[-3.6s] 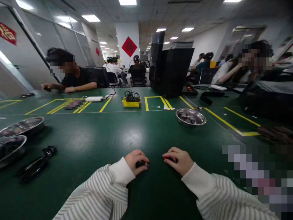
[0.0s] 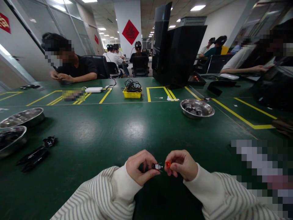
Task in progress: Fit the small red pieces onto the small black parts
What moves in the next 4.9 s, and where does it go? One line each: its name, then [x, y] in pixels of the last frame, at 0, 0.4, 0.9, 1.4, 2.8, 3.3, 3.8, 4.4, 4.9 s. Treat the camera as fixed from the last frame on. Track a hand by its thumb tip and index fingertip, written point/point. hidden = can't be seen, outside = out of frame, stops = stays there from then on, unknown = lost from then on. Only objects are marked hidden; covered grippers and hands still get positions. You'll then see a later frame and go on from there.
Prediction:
small black switch part with metal end: [157, 167] [157, 167] [158, 168] [156, 164] [156, 161] [157, 163] [158, 164] [157, 164] [158, 166]
small red plastic piece: [168, 165] [164, 166] [164, 167] [162, 163] [162, 161] [164, 163] [163, 163] [162, 163] [165, 164]
left hand: [159, 171]/[156, 165] [159, 172]/[155, 166] [160, 174]/[156, 167] [160, 169]/[156, 164] [157, 165]/[156, 160] [157, 168]/[156, 163] [158, 167]/[157, 163] [158, 168]/[156, 164] [159, 171]/[157, 166]
right hand: [169, 167]/[167, 164] [165, 171]/[165, 165] [164, 174]/[164, 166] [162, 168]/[163, 163] [163, 165]/[161, 161] [165, 165]/[164, 163] [163, 165]/[163, 162] [163, 165]/[163, 162] [167, 169]/[164, 164]

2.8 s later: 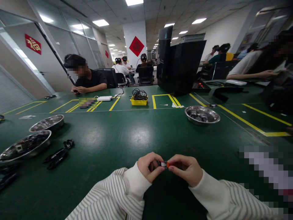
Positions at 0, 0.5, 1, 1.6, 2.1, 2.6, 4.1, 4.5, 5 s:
small black switch part with metal end: [163, 164] [163, 167] [164, 167] [164, 167] [165, 169] [164, 169] [164, 170] [166, 176] [166, 176]
small red plastic piece: [168, 164] [170, 167] [169, 166] [168, 166] [170, 167] [169, 167] [169, 169] [178, 173] [179, 175]
left hand: [163, 169]/[162, 164] [164, 171]/[162, 167] [164, 171]/[163, 166] [165, 171]/[163, 167] [165, 174]/[163, 169] [165, 174]/[162, 168] [167, 175]/[162, 171] [164, 182]/[162, 178] [168, 182]/[164, 175]
right hand: [169, 169]/[167, 165] [171, 169]/[170, 166] [169, 168]/[169, 166] [169, 169]/[169, 166] [173, 172]/[170, 167] [171, 171]/[167, 164] [171, 172]/[170, 171] [178, 177]/[177, 172] [180, 178]/[180, 174]

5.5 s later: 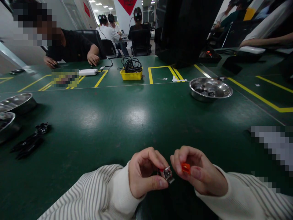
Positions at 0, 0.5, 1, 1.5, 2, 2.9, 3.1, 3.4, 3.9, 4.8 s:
small black switch part with metal end: [167, 174] [166, 164] [166, 168] [166, 168] [165, 164] [72, 133] [67, 131] hidden hidden [73, 128]
small red plastic piece: [186, 168] [171, 163] [171, 165] [169, 167] [164, 150] hidden hidden hidden hidden [81, 119]
left hand: [170, 184]/[160, 169] [159, 165]/[161, 166] [160, 168]/[165, 167] [162, 169]/[166, 174] [160, 154]/[160, 154] [86, 127]/[86, 125] [78, 127]/[77, 126] [79, 126]/[78, 124] unknown
right hand: [193, 172]/[184, 165] [171, 168]/[171, 160] [172, 171]/[171, 165] [170, 173]/[172, 171] [165, 156]/[164, 152] [168, 151]/[166, 147] [170, 149]/[166, 146] [170, 150]/[165, 146] [171, 152]/[163, 149] [170, 154]/[161, 148]

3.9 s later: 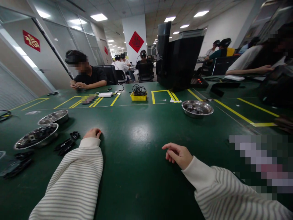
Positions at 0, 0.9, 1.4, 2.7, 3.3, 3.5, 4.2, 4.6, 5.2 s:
small black switch part with metal end: hidden [98, 135] [160, 155] [159, 154] [159, 154] [159, 154] [158, 153] [159, 155] [162, 157]
small red plastic piece: hidden [104, 128] [104, 128] hidden [166, 151] [167, 152] [166, 154] stops
right hand: [168, 151]/[162, 150] [167, 153]/[161, 150] [172, 145]/[168, 142] [169, 147]/[166, 147] [166, 153]/[165, 152] [167, 155]/[164, 151] [167, 158]/[164, 156] stops

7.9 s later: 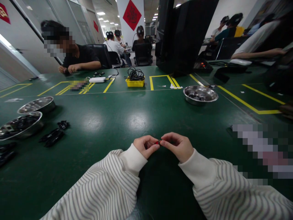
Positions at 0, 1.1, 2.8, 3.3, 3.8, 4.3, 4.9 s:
small black switch part with metal end: [157, 143] [141, 133] hidden hidden [96, 122] stops
small red plastic piece: [160, 142] [145, 132] hidden hidden [169, 147] stops
left hand: [159, 146]/[158, 144] [144, 134]/[143, 132] [103, 119]/[102, 120] [100, 118]/[100, 116] [103, 122]/[99, 119] [117, 119]/[117, 118] [169, 151]/[170, 144]
right hand: [160, 143]/[161, 141] [164, 143]/[158, 137] [169, 143]/[161, 143] [169, 143]/[160, 143] [168, 144]/[160, 144] [168, 143]/[160, 144] [175, 134]/[169, 133]

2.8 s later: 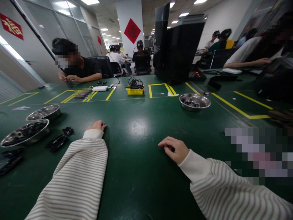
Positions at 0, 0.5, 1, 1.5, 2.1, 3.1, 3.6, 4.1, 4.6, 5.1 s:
small black switch part with metal end: hidden hidden [100, 128] [100, 129] [101, 130] [97, 129] [112, 127] [149, 151] [152, 154] [156, 152]
left hand: [105, 125]/[104, 126] [102, 125]/[102, 123] [105, 128]/[102, 125] [118, 125]/[118, 124] [167, 155]/[167, 148] [96, 128]/[95, 126] [111, 129]/[109, 128] [150, 155]/[147, 150] [153, 158]/[152, 149] [156, 155]/[157, 151]
right hand: [166, 147]/[159, 147] [167, 147]/[159, 147] [166, 147]/[158, 148] [166, 147]/[159, 148] [172, 138]/[167, 137] [171, 139]/[166, 140] [171, 139]/[165, 140] [167, 142]/[163, 144] [172, 153]/[164, 147] [167, 152]/[163, 152]

